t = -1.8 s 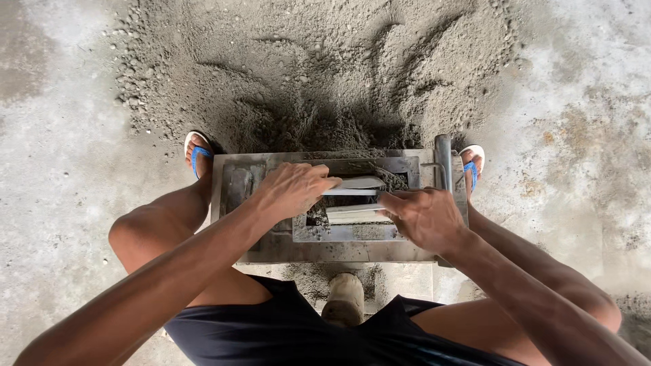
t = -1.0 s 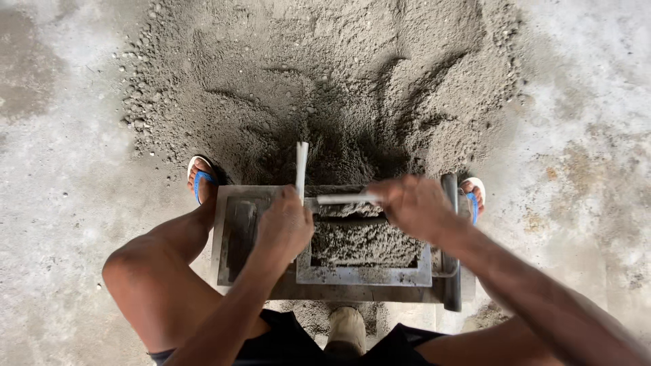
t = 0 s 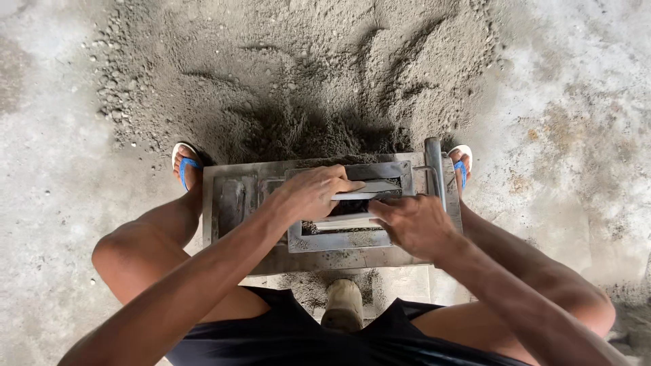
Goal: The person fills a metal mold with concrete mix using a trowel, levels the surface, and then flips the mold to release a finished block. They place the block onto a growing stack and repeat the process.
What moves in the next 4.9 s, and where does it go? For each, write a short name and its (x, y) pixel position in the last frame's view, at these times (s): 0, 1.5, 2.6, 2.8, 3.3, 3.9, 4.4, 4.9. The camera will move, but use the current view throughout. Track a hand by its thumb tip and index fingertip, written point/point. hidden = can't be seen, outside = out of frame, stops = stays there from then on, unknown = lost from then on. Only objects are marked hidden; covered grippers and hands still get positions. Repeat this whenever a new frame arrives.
flat metal scraper plate: (361, 190) (325, 129) stops
flat metal scraper plate: (348, 221) (380, 120) stops
metal pipe: (435, 188) (435, 188) (435, 188) (435, 188) (439, 201) (465, 190) (393, 258) (390, 260)
wooden press block with handle: hidden hidden (103, 259) (85, 180) (374, 192) (367, 197) (355, 205) (347, 203)
left hand: (330, 198)/(354, 184) (217, 124)/(226, 113) (112, 262)/(95, 249) (106, 183)/(86, 151) (402, 215)/(380, 182) (402, 221)/(386, 191) (342, 243)/(326, 180) (327, 235)/(321, 180)
right hand: (388, 223)/(381, 219) (276, 107)/(287, 113) (91, 225)/(98, 220) (242, 142)/(240, 148) (433, 191)/(444, 187) (474, 186)/(465, 183) (379, 235)/(379, 223) (377, 225)/(371, 245)

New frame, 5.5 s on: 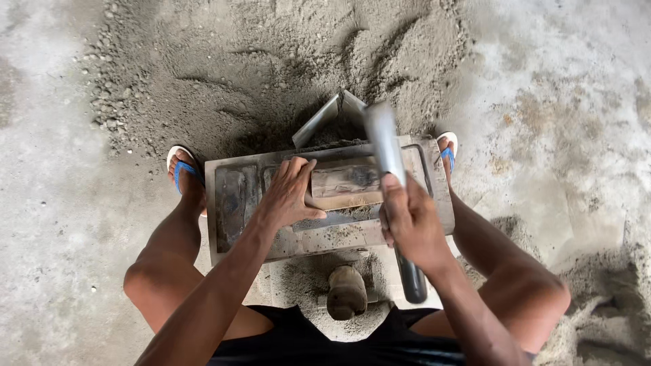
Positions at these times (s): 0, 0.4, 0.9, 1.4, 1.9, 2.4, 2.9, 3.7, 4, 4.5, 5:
metal pipe: (396, 201) (382, 207) (373, 229) (421, 182) (413, 181) stops
wooden press block with handle: (342, 184) (339, 186) (345, 183) (353, 181) (355, 176) (118, 218) (149, 334) hidden hidden hidden hidden
pale blue scoop trowel: hidden hidden hidden hidden hidden hidden hidden hidden (577, 304) (538, 303) (461, 319)
left hand: (325, 219)/(313, 168) (330, 219)/(316, 168) (338, 215)/(320, 162) (371, 203)/(359, 169) (366, 199)/(354, 170) (141, 239)/(111, 208) (162, 318)/(134, 306) (370, 212)/(352, 175) (473, 155)/(471, 124) outside/(610, 292) (605, 314)/(573, 299)
right hand: (392, 182)/(375, 203) (366, 194)/(363, 202) (374, 199)/(362, 222) (430, 176)/(421, 191) (396, 182)/(387, 173) (130, 231)/(119, 203) (143, 327)/(139, 311) (382, 140)/(398, 122) (620, 218)/(619, 212) (544, 322)/(544, 325) (467, 309)/(461, 309)

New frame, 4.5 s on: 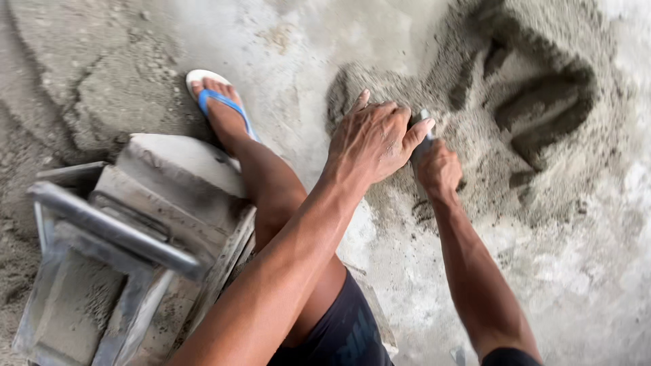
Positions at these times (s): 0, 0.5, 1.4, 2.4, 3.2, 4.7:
pale blue scoop trowel: (421, 137) (393, 202) (277, 125) outside (52, 249) outside
left hand: (430, 132)/(402, 129) (431, 141)/(409, 139) (41, 220)/(33, 181) outside outside outside
right hand: (427, 164)/(432, 162) (377, 203)/(377, 204) (286, 172)/(304, 165) outside/(22, 362) (86, 235)/(89, 198) outside

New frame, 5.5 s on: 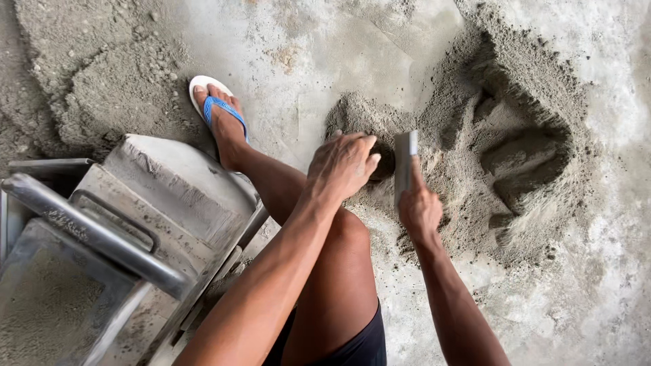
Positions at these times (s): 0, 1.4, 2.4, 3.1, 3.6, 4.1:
metal pipe: (97, 236) (97, 236) (115, 239) outside outside (110, 332)
dark metal press lid: hidden outside (84, 292) (63, 311) (73, 306) (71, 304)
pale blue scoop trowel: (406, 168) hidden (393, 158) stops
left hand: (375, 160)/(376, 146) outside (66, 333)/(34, 314) outside outside outside
right hand: (416, 200)/(417, 166) outside (104, 249)/(140, 233) outside outside outside/(61, 351)

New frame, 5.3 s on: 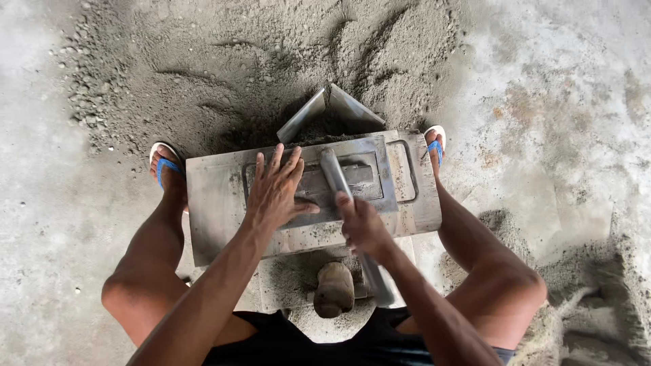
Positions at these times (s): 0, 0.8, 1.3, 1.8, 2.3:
rectangular metal mold with handles: (325, 181) (332, 182) (341, 221) (330, 202) (349, 312)
metal pipe: (357, 228) (419, 179) stops
dark metal press lid: (328, 181) (332, 181) (339, 216) (330, 203) (350, 317)
left hand: (323, 215)/(300, 166) (252, 161)/(253, 185) (256, 221)/(264, 243) (280, 142)/(270, 160) (267, 290)/(267, 314)
right hand: (339, 196)/(341, 221) (419, 174)/(423, 162) (383, 153)/(378, 150) (412, 208)/(403, 214) (427, 265)/(424, 285)

